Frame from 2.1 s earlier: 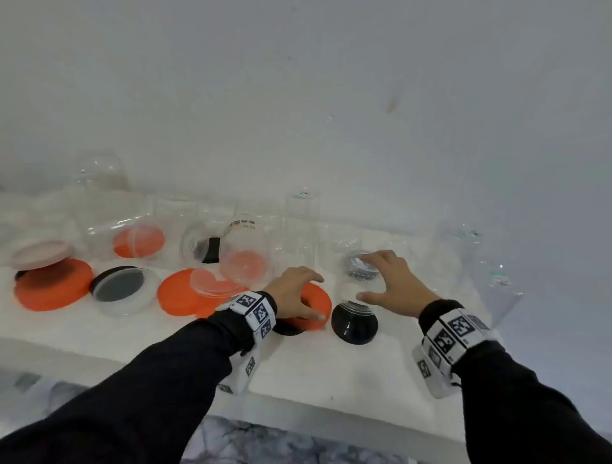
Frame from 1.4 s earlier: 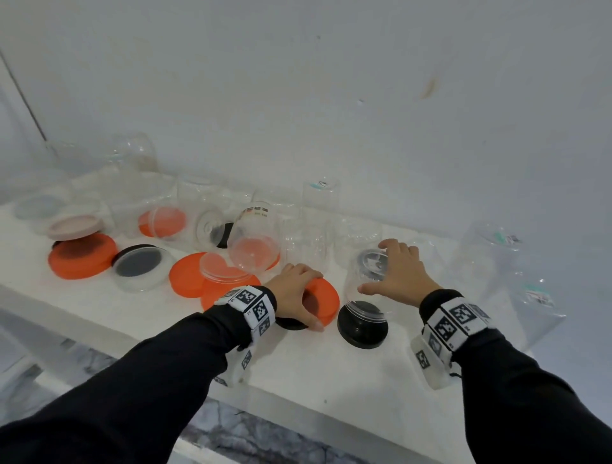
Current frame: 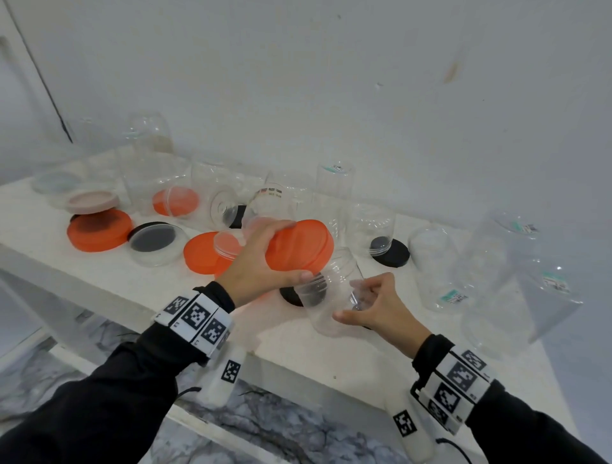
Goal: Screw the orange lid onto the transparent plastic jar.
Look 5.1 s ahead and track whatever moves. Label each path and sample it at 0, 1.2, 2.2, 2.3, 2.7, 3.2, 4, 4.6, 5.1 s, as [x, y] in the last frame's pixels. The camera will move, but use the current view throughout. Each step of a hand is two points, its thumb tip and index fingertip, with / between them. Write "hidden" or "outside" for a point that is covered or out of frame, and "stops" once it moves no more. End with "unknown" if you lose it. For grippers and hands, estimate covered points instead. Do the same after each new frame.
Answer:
orange screw lid: [299, 248] [325, 273] [343, 270] [341, 273] [343, 277] stops
small transparent plastic jar: [333, 292] [328, 305] [342, 304] [341, 305] stops
left hand: [310, 276]/[298, 220] [329, 306]/[328, 240] [332, 308]/[333, 243] [333, 307]/[334, 250] [330, 307]/[342, 258] [335, 308]/[341, 259] stops
right hand: [330, 318]/[360, 285] [339, 325]/[343, 276] [344, 304]/[333, 236] [343, 303]/[320, 240] [355, 300]/[309, 256] [334, 299]/[314, 249] [327, 292]/[330, 246] [360, 309]/[310, 257] [344, 304]/[313, 257]

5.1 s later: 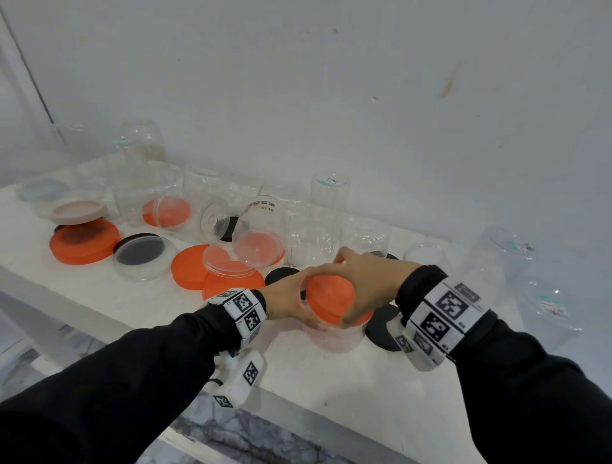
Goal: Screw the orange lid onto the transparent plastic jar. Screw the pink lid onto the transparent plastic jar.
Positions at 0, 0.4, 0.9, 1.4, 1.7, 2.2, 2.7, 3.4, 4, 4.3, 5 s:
orange screw lid: [338, 298] [337, 298] [338, 298] [335, 297] [335, 295] [337, 301] [353, 257] [289, 144] [287, 156] [290, 166] [290, 182]
small transparent plastic jar: [337, 329] [336, 329] [336, 329] [334, 332] [334, 332] [335, 334] [337, 296] [277, 161] [279, 181] [283, 191] [284, 211]
left hand: [327, 328]/[334, 273] [326, 330]/[330, 275] [327, 329]/[330, 277] [326, 326]/[328, 276] [327, 326]/[328, 274] [323, 327]/[329, 276] [328, 279]/[337, 225] [185, 216]/[213, 188] [196, 227]/[218, 191] stops
right hand: [335, 326]/[304, 275] [327, 323]/[304, 275] [320, 320]/[307, 269] [325, 324]/[309, 267] [316, 320]/[314, 264] [321, 327]/[302, 272] [321, 273]/[320, 212] [242, 145]/[266, 101] [251, 160]/[264, 126] [256, 169]/[264, 140] [261, 177]/[266, 160]

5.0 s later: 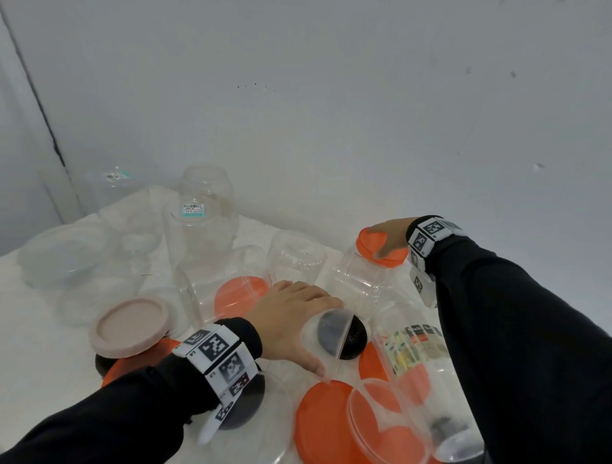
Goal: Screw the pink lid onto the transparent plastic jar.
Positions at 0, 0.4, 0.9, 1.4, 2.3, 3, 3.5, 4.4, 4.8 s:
pink screw lid: [130, 325] [130, 325] [130, 325] [130, 325] [130, 325] [130, 325] [130, 325] [137, 323] [151, 316]
tall transparent jar with colourful label: [424, 371] [424, 371] [424, 371] [423, 370] [577, 406] outside outside [297, 419] [259, 401]
left hand: [332, 371]/[347, 298] [332, 372]/[346, 299] [330, 370]/[345, 297] [338, 373]/[353, 294] outside/[390, 399] outside/[414, 402] outside/[410, 405] [167, 360]/[147, 301] [168, 339]/[156, 296]
right hand: [373, 256]/[368, 227] [385, 279]/[379, 241] [383, 384]/[392, 315] [403, 389]/[424, 323] outside outside outside outside/[313, 378] outside/[276, 364]

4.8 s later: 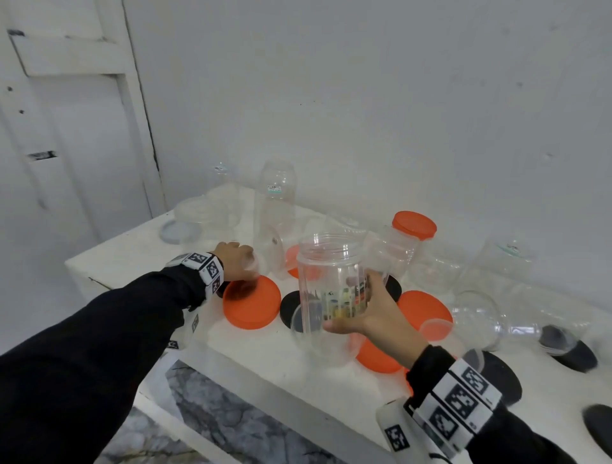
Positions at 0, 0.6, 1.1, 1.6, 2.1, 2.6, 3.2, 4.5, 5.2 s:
pink screw lid: [244, 264] [245, 265] [338, 270] [393, 309] [389, 310] [380, 312] [387, 322] [381, 326] [434, 277]
tall transparent jar with colourful label: [333, 293] [346, 312] [372, 337] [377, 356] [395, 362] [378, 360] [381, 365] [380, 370] [423, 323]
left hand: [261, 274]/[249, 248] [265, 275]/[258, 247] [354, 292]/[351, 243] [413, 341]/[412, 291] [403, 365]/[379, 264] [396, 371]/[371, 286] [385, 371]/[381, 304] [386, 371]/[384, 307] [382, 319]/[358, 268]
right hand: [323, 325]/[344, 269] [344, 357]/[355, 299] [362, 389]/[376, 312] [369, 395]/[379, 319] [427, 349]/[417, 259] [390, 345]/[341, 282] [418, 349]/[348, 315] [379, 359]/[337, 293] [434, 308]/[398, 240]

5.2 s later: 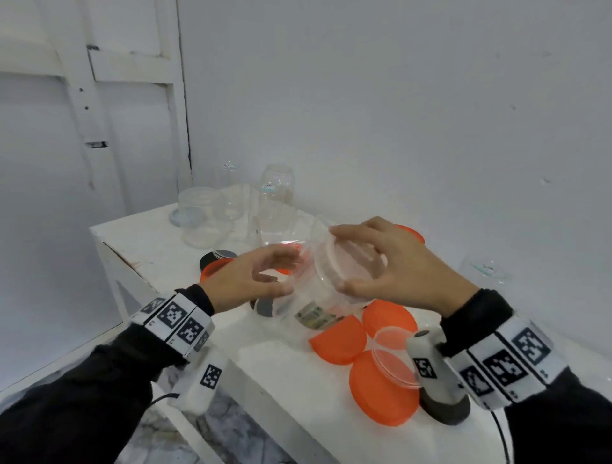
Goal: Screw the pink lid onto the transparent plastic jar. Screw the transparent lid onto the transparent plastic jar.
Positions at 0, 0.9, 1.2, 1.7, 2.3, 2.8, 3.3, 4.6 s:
pink screw lid: [350, 263] [327, 162] [317, 169] [308, 169] [301, 163] stops
tall transparent jar with colourful label: [318, 295] [312, 179] [307, 186] [303, 189] stops
wide transparent plastic jar: [285, 234] [285, 234] [285, 234] [285, 234] [285, 234] [285, 234] [285, 234] [324, 190]
left hand: [298, 293]/[302, 254] [226, 188]/[222, 181] [223, 192]/[225, 192] [221, 188]/[227, 191] [220, 188]/[227, 192] [221, 189]/[226, 193] [225, 195]/[225, 192] [258, 275]/[277, 259]
right hand: [335, 285]/[325, 227] [314, 168]/[325, 141] [306, 175]/[312, 152] [300, 175]/[305, 157] [302, 173]/[304, 165] [302, 151]/[304, 143] [253, 239]/[243, 202] [316, 219]/[306, 147]

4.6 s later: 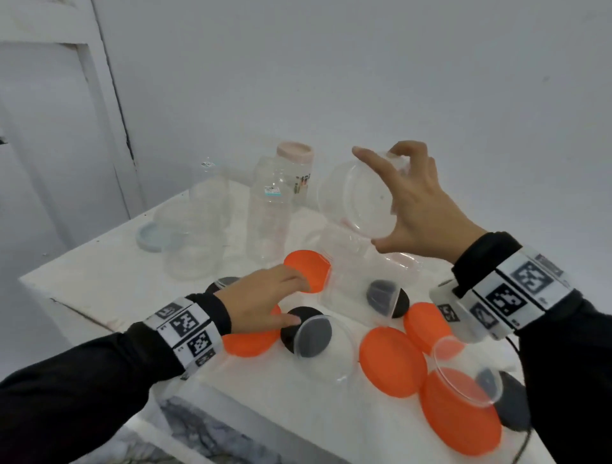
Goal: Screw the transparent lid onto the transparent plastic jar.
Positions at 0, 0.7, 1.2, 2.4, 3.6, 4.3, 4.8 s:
transparent screw lid: [325, 348] [326, 346] [300, 325] [321, 323] [347, 338] [342, 344] [339, 347]
wide transparent plastic jar: [361, 196] [448, 260] [405, 338] [341, 362] [339, 379] [334, 378] [333, 381]
left hand: [305, 320]/[313, 289] [320, 384]/[339, 323] [302, 368]/[300, 300] [325, 378]/[317, 299] [346, 416]/[323, 298] [354, 408]/[334, 314] [352, 409]/[337, 318]
right hand: [372, 241]/[357, 150] [448, 321]/[507, 252] [408, 397]/[456, 345] [327, 415]/[370, 353] [357, 400]/[374, 297] [352, 397]/[309, 329] [343, 403]/[305, 320]

